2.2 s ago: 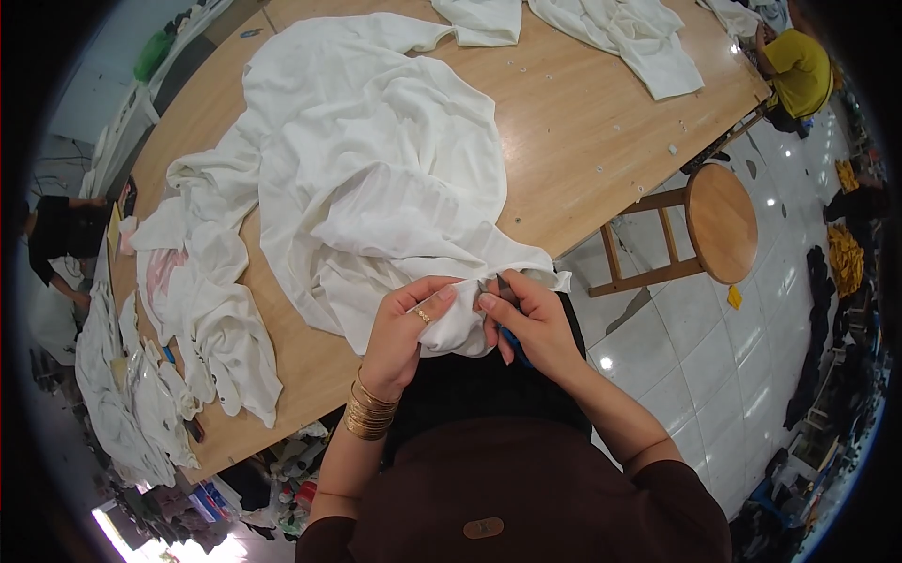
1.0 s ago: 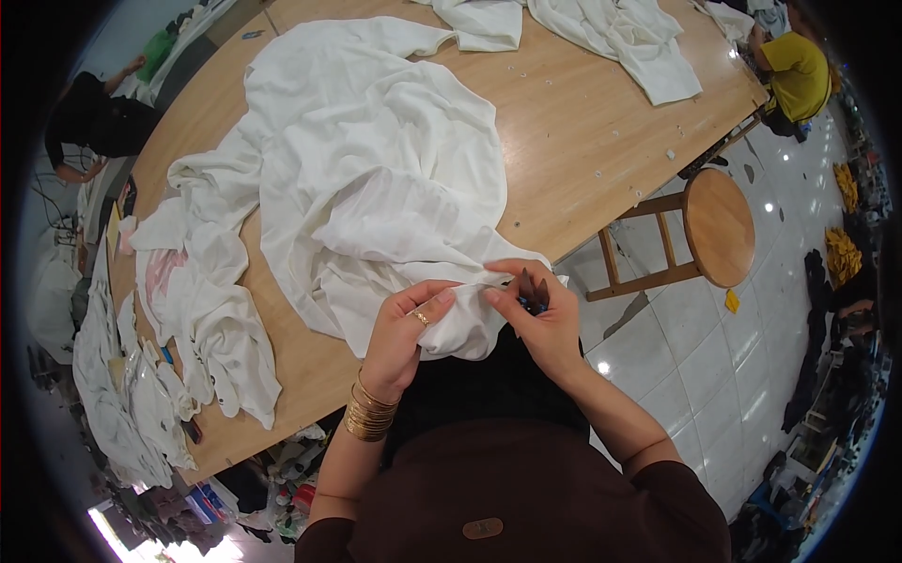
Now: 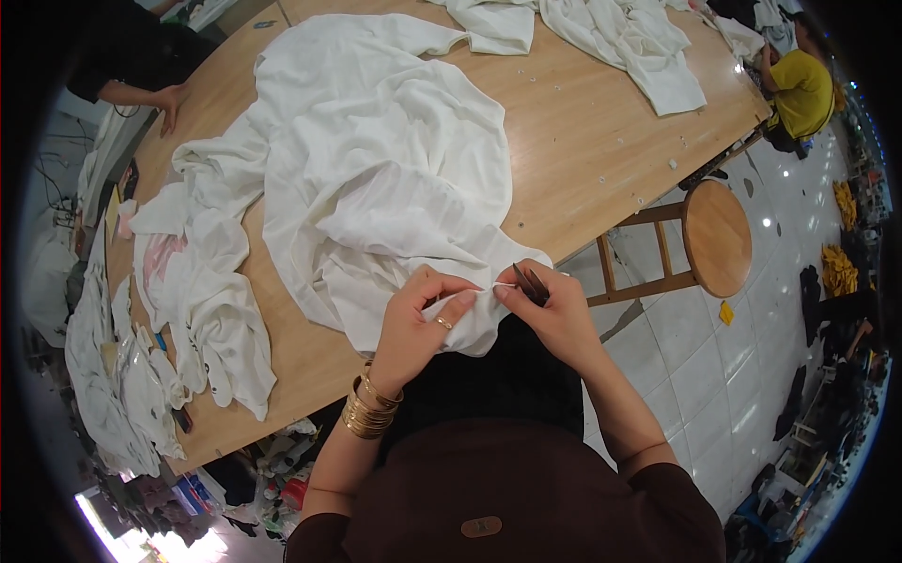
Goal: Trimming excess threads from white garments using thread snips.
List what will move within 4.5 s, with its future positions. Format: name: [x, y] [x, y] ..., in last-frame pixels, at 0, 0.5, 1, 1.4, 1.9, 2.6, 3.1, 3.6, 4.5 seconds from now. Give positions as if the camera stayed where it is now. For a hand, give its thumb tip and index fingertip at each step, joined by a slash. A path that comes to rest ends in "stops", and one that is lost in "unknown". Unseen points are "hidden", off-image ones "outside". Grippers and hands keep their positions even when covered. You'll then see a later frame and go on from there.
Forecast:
blue-handled thread snips: [533, 287] [545, 291] [525, 331] [527, 332] [545, 305] [537, 319] [553, 301] [558, 337] [671, 228]
left hand: [466, 295]/[473, 290] [471, 301]/[473, 300] [473, 304]/[478, 303] [473, 303]/[478, 302] [473, 303]/[479, 305] [470, 298]/[471, 292] [484, 310]/[484, 302] [493, 317]/[492, 309] [479, 303]/[475, 299]
right hand: [500, 290]/[503, 284] [511, 291]/[515, 288] [489, 332]/[492, 337] [491, 330]/[490, 339] [504, 304]/[507, 294] [505, 322]/[506, 312] [518, 306]/[523, 296] [531, 316]/[528, 320] [643, 226]/[639, 227]

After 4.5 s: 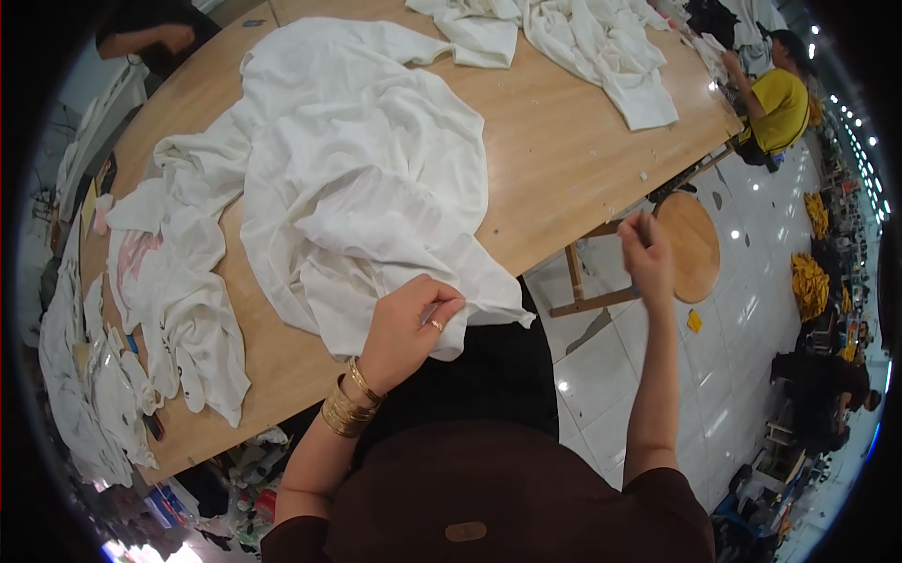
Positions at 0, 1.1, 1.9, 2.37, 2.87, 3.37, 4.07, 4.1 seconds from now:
blue-handled thread snips: [644, 232] [558, 289] [484, 325] [479, 323] [479, 322] [472, 320] [510, 293] [509, 291]
left hand: [458, 303]/[454, 299] [444, 308]/[444, 302] [436, 301]/[444, 301] [430, 299]/[446, 297] [432, 300]/[446, 300] [433, 298]/[444, 300] [428, 293]/[437, 294] [428, 294]/[436, 295]
right hand: [616, 231]/[612, 232] [517, 295]/[530, 295] [464, 330]/[463, 343] [460, 327]/[463, 345] [458, 324]/[459, 342] [454, 321]/[462, 324] [468, 298]/[471, 287] [470, 300]/[472, 287]

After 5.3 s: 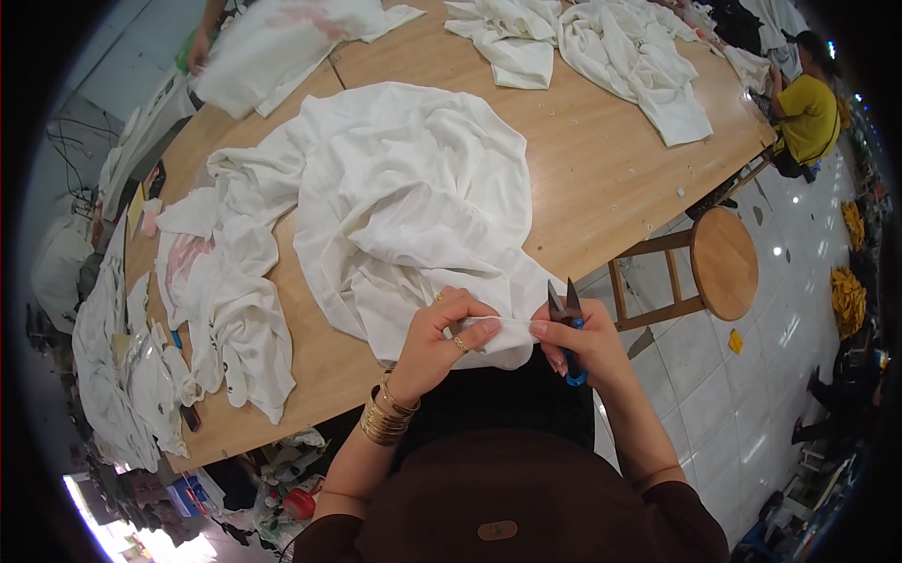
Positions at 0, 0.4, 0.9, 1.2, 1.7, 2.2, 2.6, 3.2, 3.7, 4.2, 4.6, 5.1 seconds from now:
large white garment: [419, 220] [417, 220] [423, 220] [423, 219] [425, 218] [424, 218] [423, 219] [427, 220] [403, 217] [385, 226] [403, 219] [424, 222]
blue-handled thread snips: [569, 331] [563, 308] [532, 335] [530, 332] [532, 334] [530, 340] [532, 340] [533, 327] [555, 340] [554, 336] [527, 316] [532, 324]
right hand: [533, 325]/[534, 333] [533, 311]/[538, 302] [508, 339]/[511, 347] [509, 335]/[509, 346] [510, 336]/[505, 347] [510, 330]/[500, 345] [508, 330]/[504, 349] [508, 331]/[512, 337] [534, 306]/[545, 335] [541, 297]/[545, 328] [507, 319]/[511, 331] [510, 325]/[518, 339]

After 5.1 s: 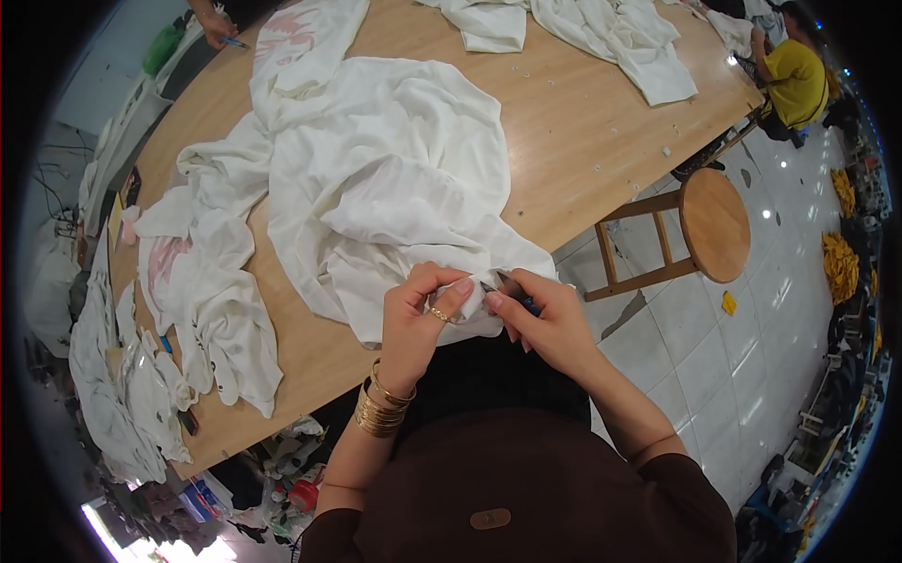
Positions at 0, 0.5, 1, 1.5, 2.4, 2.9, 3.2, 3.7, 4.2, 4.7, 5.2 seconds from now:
large white garment: [392, 194] [389, 195] [364, 208] [356, 213] [374, 199] [377, 194] [369, 188] [381, 194] [382, 190] [387, 196] [389, 194]
blue-handled thread snips: [514, 294] [511, 291] [532, 304] [552, 291] [595, 253] [530, 281] [531, 279] [622, 273] [553, 301] [593, 255] [551, 244]
left hand: [466, 285]/[470, 283] [467, 285]/[469, 285] [490, 284]/[488, 278] [506, 276]/[499, 272] [465, 280]/[464, 278] [471, 286]/[471, 283] [479, 284]/[479, 279] [469, 293]/[468, 291] [496, 305]/[489, 299] [477, 288]/[464, 281] [489, 268]/[475, 253]
right hand: [491, 296]/[500, 310] [491, 295]/[497, 308] [515, 265]/[517, 295] [539, 246]/[546, 287] [571, 238]/[571, 253] [504, 275]/[507, 268] [505, 286]/[512, 284] [592, 286]/[598, 281] [525, 307]/[530, 294] [552, 256]/[556, 261] [525, 255]/[531, 250]

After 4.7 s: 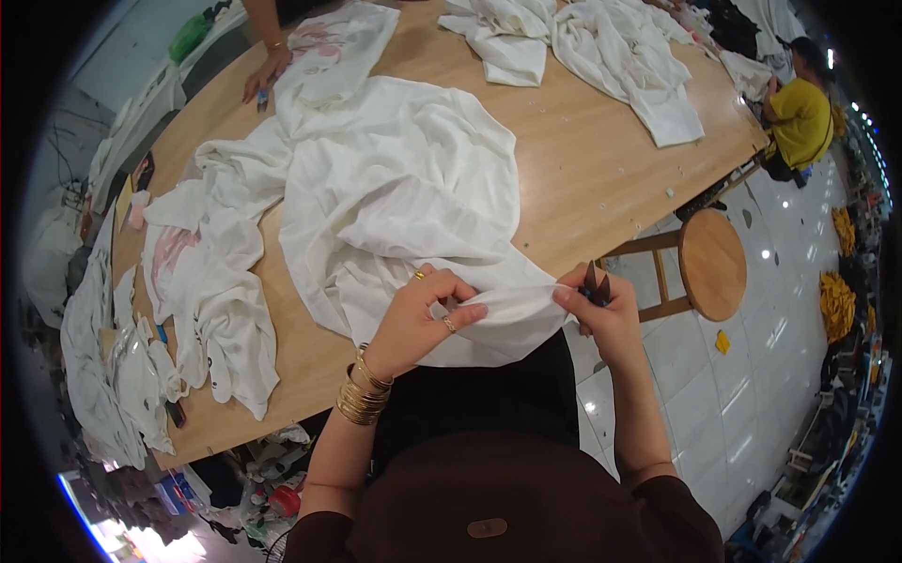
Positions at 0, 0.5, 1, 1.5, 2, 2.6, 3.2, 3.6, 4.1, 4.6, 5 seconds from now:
large white garment: [404, 218] [407, 217] [446, 201] [441, 68] [372, 42] [391, 240] [399, 243] [402, 242] [418, 247] [425, 247] [420, 242]
blue-handled thread snips: [595, 291] [556, 278] [498, 38] hidden hidden [550, 266] [567, 278] [584, 261] [579, 236] [578, 243] [581, 248]
left hand: [482, 314]/[470, 307] [496, 296]/[483, 281] [484, 169]/[498, 156] [485, 14]/[504, 0] outside [367, 335]/[366, 319] [385, 282]/[375, 267] [358, 246]/[355, 241] [339, 281]/[340, 278] [445, 294]/[441, 278] [454, 270]/[448, 265]
right hand: [556, 289]/[560, 294] [531, 287]/[537, 283] [460, 63]/[478, 54] unknown

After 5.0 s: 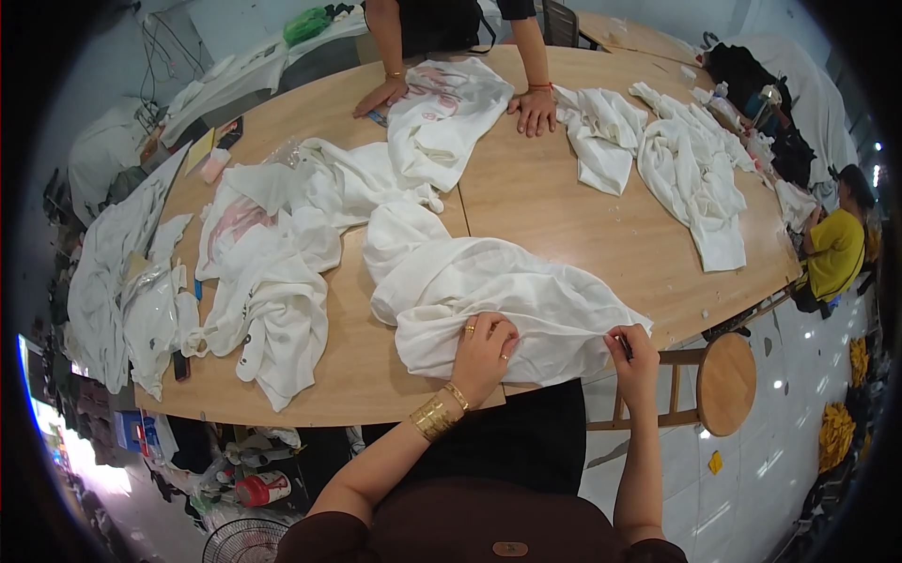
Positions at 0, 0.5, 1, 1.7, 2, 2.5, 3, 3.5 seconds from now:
large white garment: [493, 305] [487, 304] [473, 318] [483, 314] [488, 314] [492, 316] [492, 315] [483, 313]
blue-handled thread snips: [624, 346] [627, 335] [559, 341] [583, 351] [626, 343] [705, 359] [690, 349] [569, 352]
left hand: [515, 339]/[512, 332] [483, 338]/[476, 336] [423, 332]/[419, 329] [509, 354]/[502, 351] [507, 350]/[499, 348] [504, 345]/[498, 344] [506, 346]/[503, 340] [512, 360]/[509, 353]
right hand: [609, 338]/[615, 337] [603, 327]/[609, 322] [540, 341]/[547, 338] [562, 348]/[567, 345] [610, 333]/[613, 334] [713, 327]/[703, 334] [673, 340]/[684, 318] [544, 354]/[554, 351]

